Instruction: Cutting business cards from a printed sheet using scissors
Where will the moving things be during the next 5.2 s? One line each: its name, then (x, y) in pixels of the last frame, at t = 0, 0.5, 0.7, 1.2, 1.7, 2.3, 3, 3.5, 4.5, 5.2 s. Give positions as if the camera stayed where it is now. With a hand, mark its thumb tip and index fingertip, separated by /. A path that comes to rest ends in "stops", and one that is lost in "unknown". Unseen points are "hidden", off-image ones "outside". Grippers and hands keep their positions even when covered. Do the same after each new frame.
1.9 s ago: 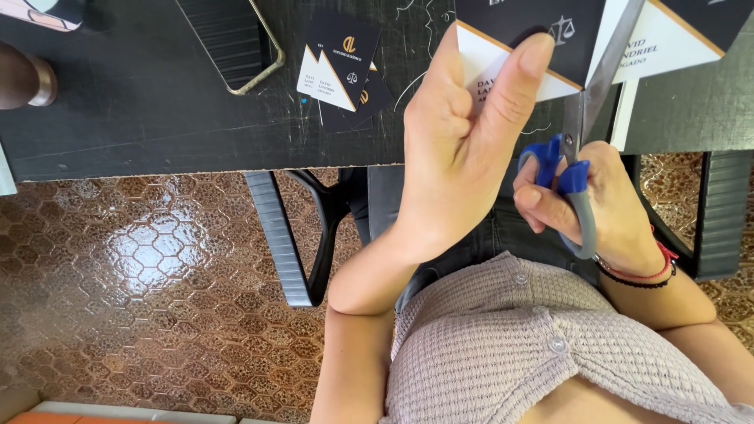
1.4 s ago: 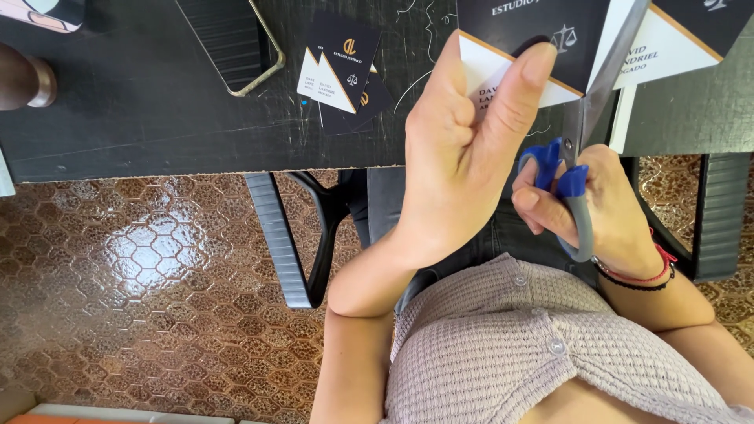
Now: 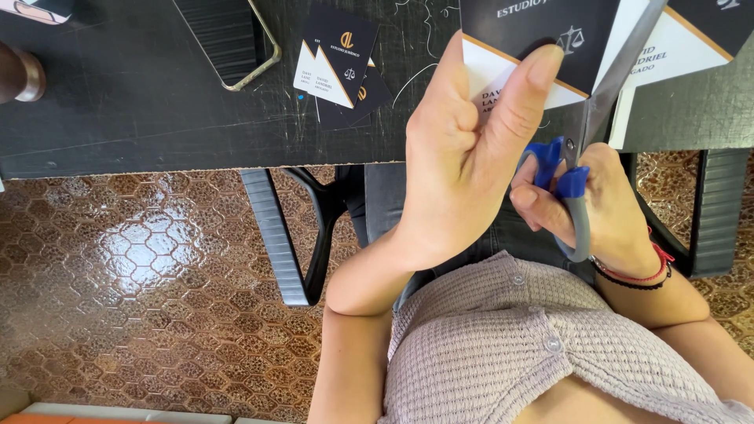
blue and grey scissors: (570, 145) (571, 146) (572, 147) (573, 145) (573, 145) (570, 145) (587, 142) (570, 141) (432, 133) (691, 44)
black and white business card: (534, 47) (536, 49) (539, 53) (543, 53) (550, 52) (547, 47) (572, 52) (549, 52) (364, 56) (316, 49)
black and white business card: (681, 32) (678, 34) (682, 36) (684, 36) (687, 34) (694, 27) (720, 22) (692, 18) (436, 61) (355, 51)
left hand: (544, 67)/(538, 70) (544, 75)/(542, 65) (547, 79)/(541, 74) (549, 80)/(546, 64) (552, 83)/(551, 58) (557, 87)/(547, 70) (577, 104)/(558, 112) (551, 102)/(540, 95) (384, 83)/(382, 81) (532, 86)/(493, 47)
right hand: (508, 190)/(542, 229) (507, 183)/(535, 221) (510, 183)/(522, 203) (509, 178)/(543, 222) (512, 181)/(552, 226) (518, 184)/(551, 225) (538, 175)/(560, 201) (508, 167)/(552, 213) (405, 182)/(459, 213) (645, 2)/(664, 12)

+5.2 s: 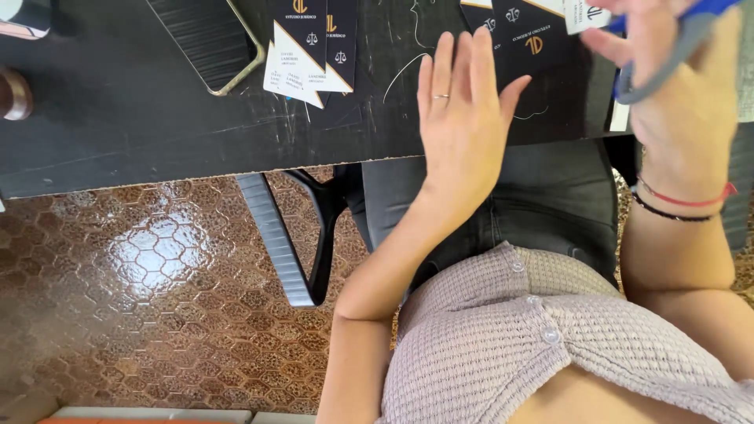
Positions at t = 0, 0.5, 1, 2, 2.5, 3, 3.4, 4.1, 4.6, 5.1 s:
blue and grey scissors: (689, 18) (657, 18) outside outside (602, 94) (541, 97) (549, 103) (551, 111) (554, 114) (550, 121)
black and white business card: (530, 33) (488, 22) (312, 38) stops
long printed strip of business cards: hidden hidden hidden outside outside (514, 25) (547, 14) (556, 12) (565, 11) (591, 7)
left hand: (525, 71)/(481, 34) (465, 61)/(469, 26) (479, 77)/(441, 36) (426, 26)/outside outside/(405, 14) outside/(432, 40) outside (488, 0)/outside (498, 17)/outside (501, 16)/outside
right hand: outside outside outside outside (543, 171)/(520, 183) (486, 167)/(534, 202) (490, 171)/(551, 203) (489, 173)/(527, 208) (489, 171)/(530, 207) (489, 170)/(535, 210)

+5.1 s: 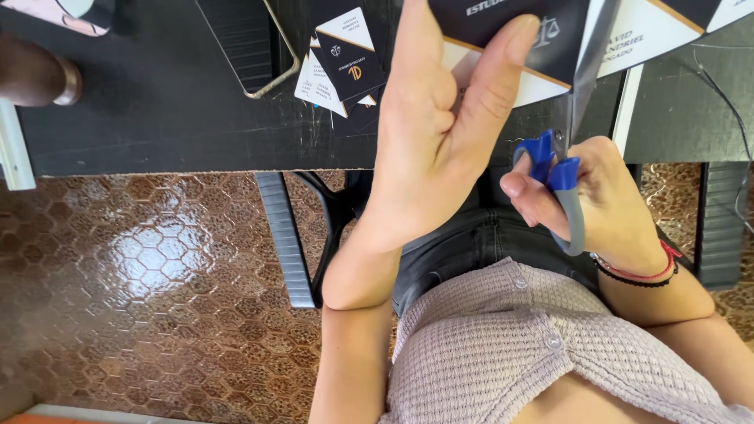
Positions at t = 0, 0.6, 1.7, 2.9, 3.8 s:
blue and grey scissors: (558, 138) (558, 139) (561, 146) (571, 159) (499, 143)
long printed strip of business cards: (595, 33) (606, 31) (609, 34) (642, 31) (605, 35)
left hand: (522, 35)/outside (520, 45)/outside (528, 58)/outside (556, 95)/(534, 18) (465, 79)/(453, 78)
right hand: (501, 178)/(541, 219) (501, 181)/(548, 228) (496, 177)/(553, 231) (512, 170)/(526, 186) (456, 166)/(505, 211)

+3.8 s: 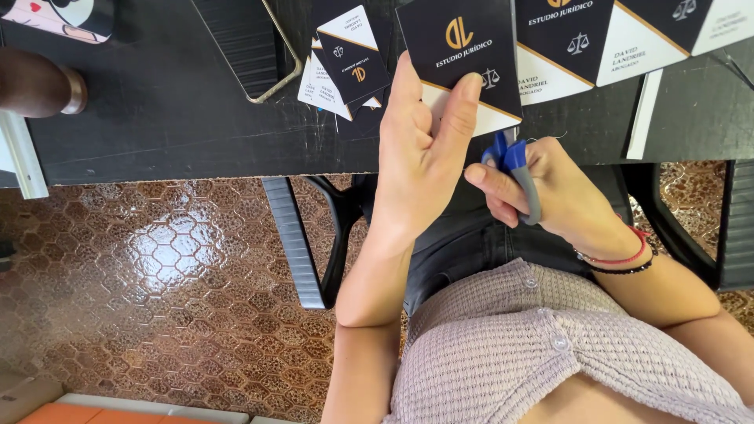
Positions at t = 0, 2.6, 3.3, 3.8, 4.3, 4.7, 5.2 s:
blue and grey scissors: (509, 147) (736, 72) (621, 111) (576, 117) (568, 115) (566, 111) (572, 117)
long printed strip of business cards: (624, 35) (508, 65) (323, 65) (366, 72) (376, 69) (379, 71) (383, 77)
black and white business card: (462, 65) (347, 69) hidden hidden hidden hidden hidden
left hand: (471, 85)/(459, 83) (320, 137)/(424, 52) (465, 17)/outside (521, 55)/(532, 17) (517, 69)/(526, 47) (518, 73)/(525, 43) (528, 90)/(537, 47)
right hand: (463, 172)/(515, 217) outside (553, 186)/(552, 216) (514, 180)/(548, 221) (509, 173)/(541, 209) (506, 164)/(542, 199) (510, 162)/(543, 195)

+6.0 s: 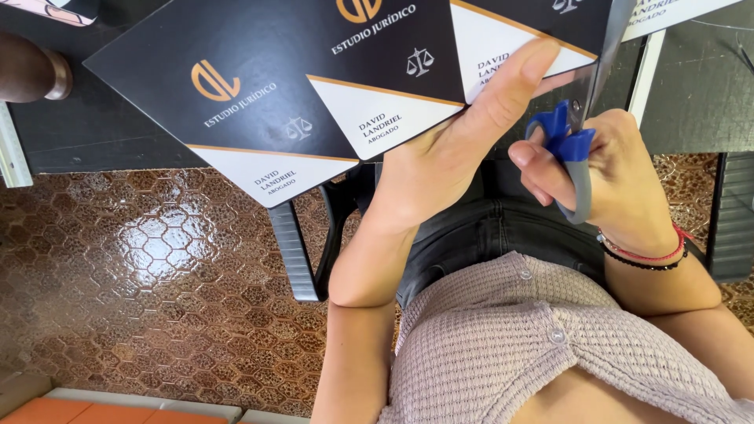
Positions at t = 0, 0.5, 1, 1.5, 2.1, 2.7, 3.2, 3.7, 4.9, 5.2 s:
blue and grey scissors: (577, 107) (578, 109) (587, 115) (585, 121) (428, 122) (551, 58) (522, 152) (536, 144) (549, 150) (547, 151)
long printed strip of business cards: (383, 68) (387, 72) (408, 73) (410, 85) (287, 125) (329, 106) (406, 74) (460, 81) (462, 87) (454, 92)
left hand: (535, 73)/(546, 37) (547, 80)/(554, 42) (555, 101)/(576, 133) (550, 114)/(563, 118) (381, 115)/(384, 108) (403, 117)/(387, 78) (433, 69)/(430, 30) (473, 96)/(468, 56) (498, 122)/(508, 85) (496, 127)/(505, 100)
right hand: (510, 146)/(552, 198) (510, 146)/(558, 203) (517, 144)/(552, 192) (532, 154)/(566, 198) (389, 156)/(440, 203) (458, 93)/(471, 104) (477, 206)/(505, 234) (480, 198)/(514, 225) (488, 188)/(538, 236) (489, 185)/(536, 235)

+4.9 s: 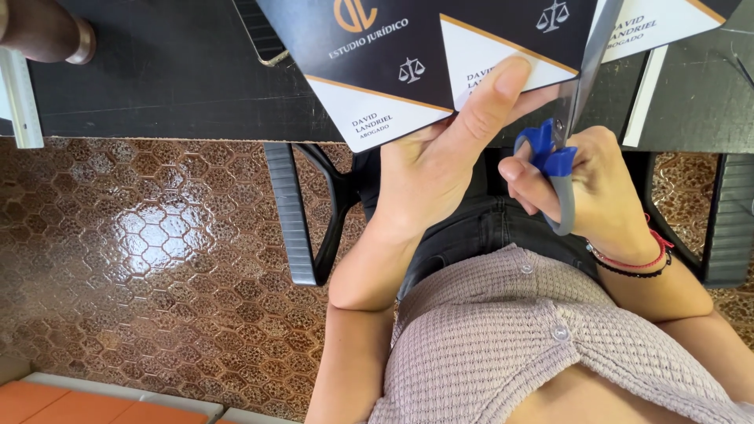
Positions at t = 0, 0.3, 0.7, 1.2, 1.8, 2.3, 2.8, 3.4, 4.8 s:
blue and grey scissors: (558, 127) (556, 129) (552, 127) (552, 130) (545, 127) (508, 131) (406, 111) (457, 149) (538, 165)
long printed strip of business cards: (483, 47) (475, 52) (467, 53) (459, 44) (442, 47) (394, 69) (312, 75) (321, 81) (403, 105)
black and white business card: hidden hidden hidden hidden hidden (579, 4) (416, 15) hidden hidden
left hand: (514, 81)/(526, 48) (512, 87)/(522, 63) (510, 86)/(518, 64) (508, 86)/(519, 84) (499, 105)/(505, 122) (450, 120)/(465, 129) (360, 100)/(363, 83) (371, 98)/(356, 63) (483, 142)/(490, 99)
right hand: (497, 162)/(542, 213) (498, 161)/(541, 212) (494, 159)/(541, 210) (492, 157)/(539, 206) (488, 153)/(528, 194) (458, 155)/(499, 198) (372, 145)/(417, 188) (424, 197)/(463, 231) (481, 204)/(517, 231)

